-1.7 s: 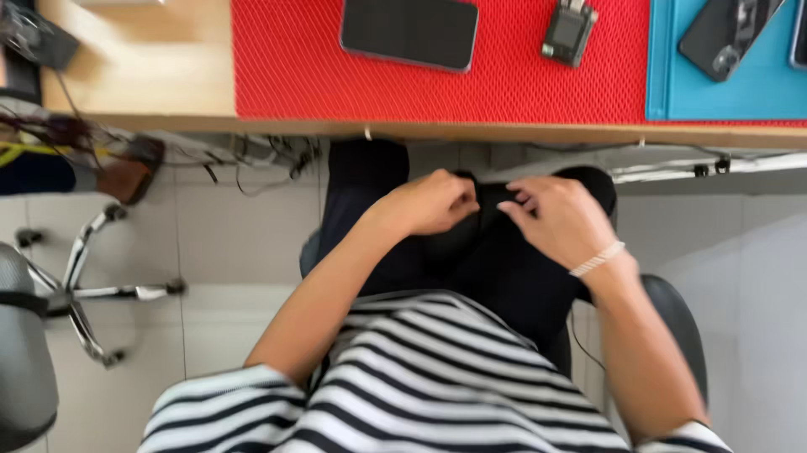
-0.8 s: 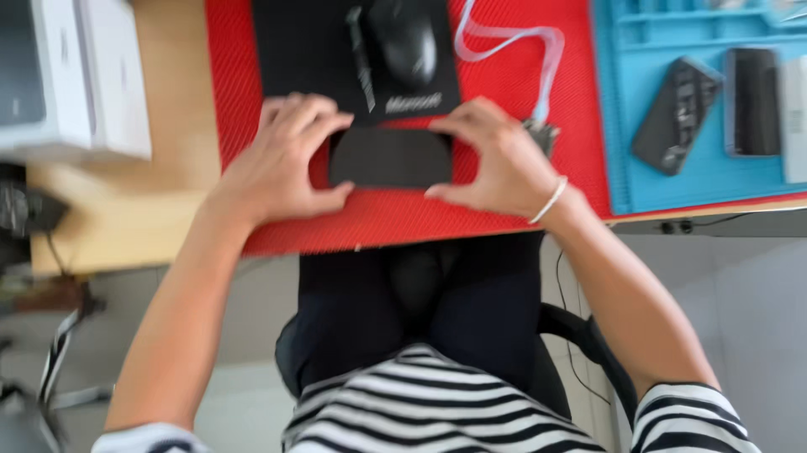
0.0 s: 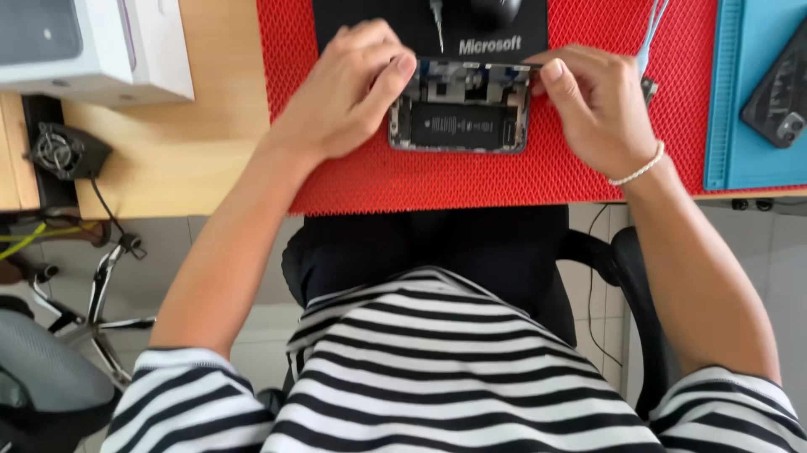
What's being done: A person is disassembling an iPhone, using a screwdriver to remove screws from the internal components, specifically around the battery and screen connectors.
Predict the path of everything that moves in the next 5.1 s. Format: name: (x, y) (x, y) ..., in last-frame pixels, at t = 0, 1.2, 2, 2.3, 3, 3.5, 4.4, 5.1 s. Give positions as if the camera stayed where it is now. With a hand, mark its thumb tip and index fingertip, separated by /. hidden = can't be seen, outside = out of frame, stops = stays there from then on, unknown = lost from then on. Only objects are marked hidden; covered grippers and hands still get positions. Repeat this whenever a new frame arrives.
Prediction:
iPhone with hinged-open screen: (459, 108) (453, 123) (476, 130) (453, 123) (598, 127) (469, 157) (462, 155) (457, 157)
dark precision screwdriver: (438, 15) hidden (744, 31) (620, 134) (708, 137) (555, 142) (517, 146) (516, 138)
left hand: (411, 66)/(406, 99) (402, 121)/(413, 103) (409, 109)/(419, 94) (387, 106)/(388, 88) (538, 80)/(518, 73) (403, 143)/(384, 142) (393, 145)/(375, 144) (391, 140)/(397, 110)
right hand: (545, 70)/(525, 76) (413, 8)/outside (723, 61)/(754, 18) (600, 146)/(703, 100) (675, 147)/(805, 126) (538, 153)/(599, 116) (506, 161)/(551, 119) (519, 140)/(539, 94)

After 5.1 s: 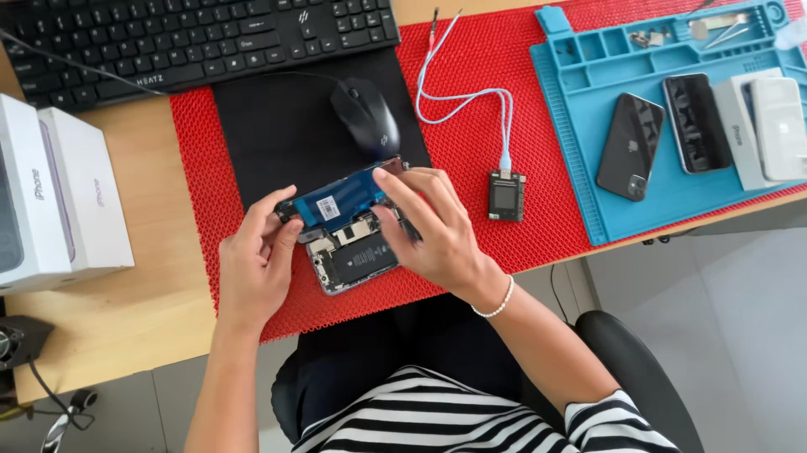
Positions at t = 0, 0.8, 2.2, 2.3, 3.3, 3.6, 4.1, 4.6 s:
dark precision screwdriver: (384, 209) (379, 204) (442, 244) (443, 246) (456, 250) (439, 203) (413, 215) (413, 211)
left hand: (293, 229)/(295, 206) (304, 214)/(309, 205) (301, 221)/(327, 220) (299, 220)/(325, 219) (305, 218)/(324, 217) (297, 218)/(314, 214) (295, 218)/(307, 216) (293, 215)/(307, 218)
right hand: (382, 212)/(377, 180) (374, 216)/(384, 175) (414, 245)/(432, 233) (416, 238)/(434, 233) (423, 237)/(439, 232) (407, 215)/(454, 183) (398, 224)/(421, 193) (397, 217)/(420, 193)

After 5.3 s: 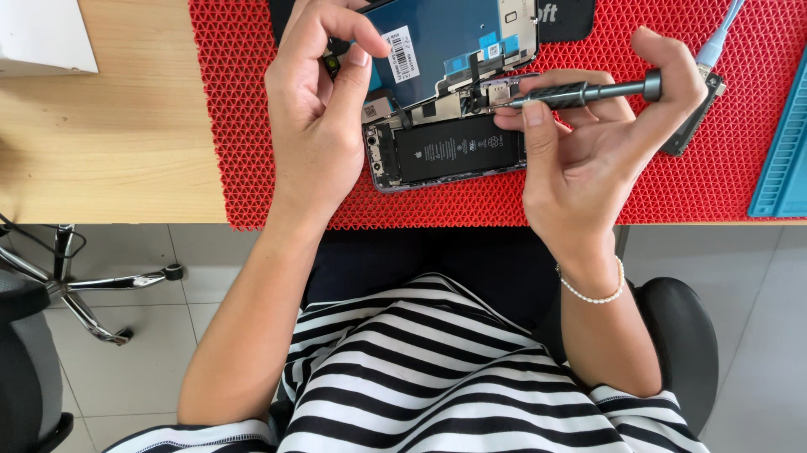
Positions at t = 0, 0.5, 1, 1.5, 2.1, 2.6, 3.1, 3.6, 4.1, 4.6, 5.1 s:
dark precision screwdriver: (580, 94) (545, 117) (529, 117) (487, 107) (493, 104) (537, 102) (556, 181) (546, 177) (543, 182) (600, 197) (600, 153)
left hand: (364, 54)/(384, 66) (361, 50)/(382, 61) (357, 54)/(375, 60) (351, 64)/(371, 63) (351, 67)/(373, 71) (355, 64)/(376, 72) (362, 54)/(382, 63) (363, 58)/(379, 65) stops
right hand: (537, 98)/(632, 58) (507, 119)/(585, 90) (492, 126)/(564, 85) (498, 116)/(497, 40) (499, 120)/(525, 25) (498, 116)/(597, 37) (540, 156)/(559, 159) (520, 155)/(550, 153) (518, 159)/(545, 162) (568, 147)/(569, 138) (540, 104)/(548, 110)

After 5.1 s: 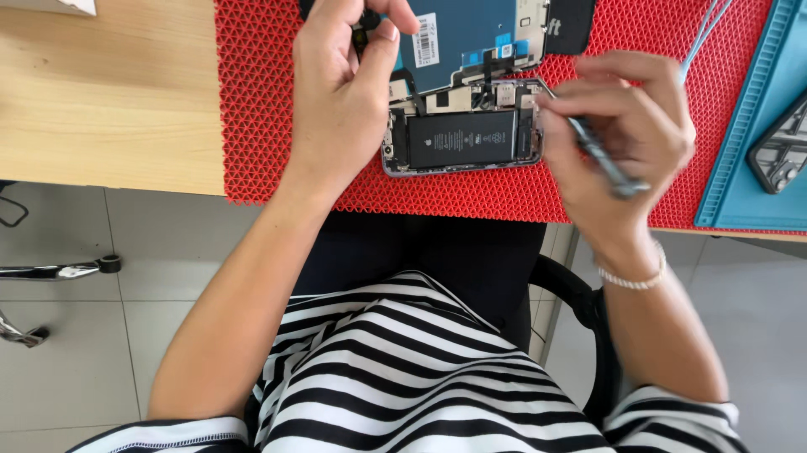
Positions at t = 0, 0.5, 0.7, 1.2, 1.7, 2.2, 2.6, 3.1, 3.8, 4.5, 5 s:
iPhone with hinged-open screen: (462, 88) (476, 79) (478, 79) (478, 77) (477, 75) (478, 75) (478, 74) (478, 75) (465, 76) stops
dark precision screwdriver: (596, 150) (555, 163) (549, 162) (543, 162) (542, 161) (542, 160) (543, 160) (538, 162) (568, 100) (559, 108) (567, 99)
right hand: (546, 102)/(555, 107) (522, 146)/(556, 155) (516, 149)/(552, 160) (510, 152)/(548, 166) (508, 155)/(546, 166) (510, 151)/(547, 163) (509, 151)/(547, 163) (505, 156)/(543, 166) (537, 106)/(639, 64) (517, 109)/(613, 81) (533, 109)/(619, 75)

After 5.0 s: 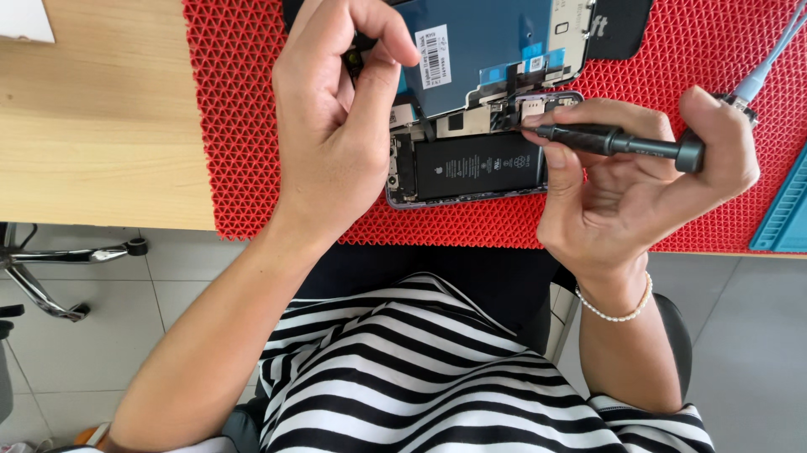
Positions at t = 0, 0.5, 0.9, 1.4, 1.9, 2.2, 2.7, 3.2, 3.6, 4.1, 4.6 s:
right hand: (564, 146)/(680, 121) (564, 132)/(667, 126) (563, 144)/(672, 128) (569, 137)/(672, 122) (562, 142)/(668, 129) (564, 141)/(671, 128) (568, 144)/(668, 126) (570, 146)/(668, 130) (570, 140)/(672, 127) (569, 143)/(664, 132) (571, 148)/(662, 140)

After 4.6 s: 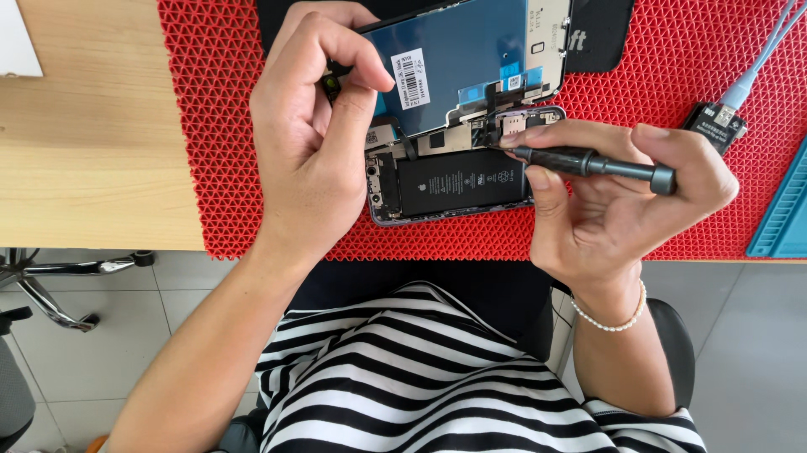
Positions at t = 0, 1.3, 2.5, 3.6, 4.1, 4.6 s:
right hand: (547, 165)/(635, 158) (552, 157)/(634, 157) (553, 163)/(643, 151) (552, 159)/(646, 153) (552, 151)/(647, 146) (550, 148)/(644, 141)

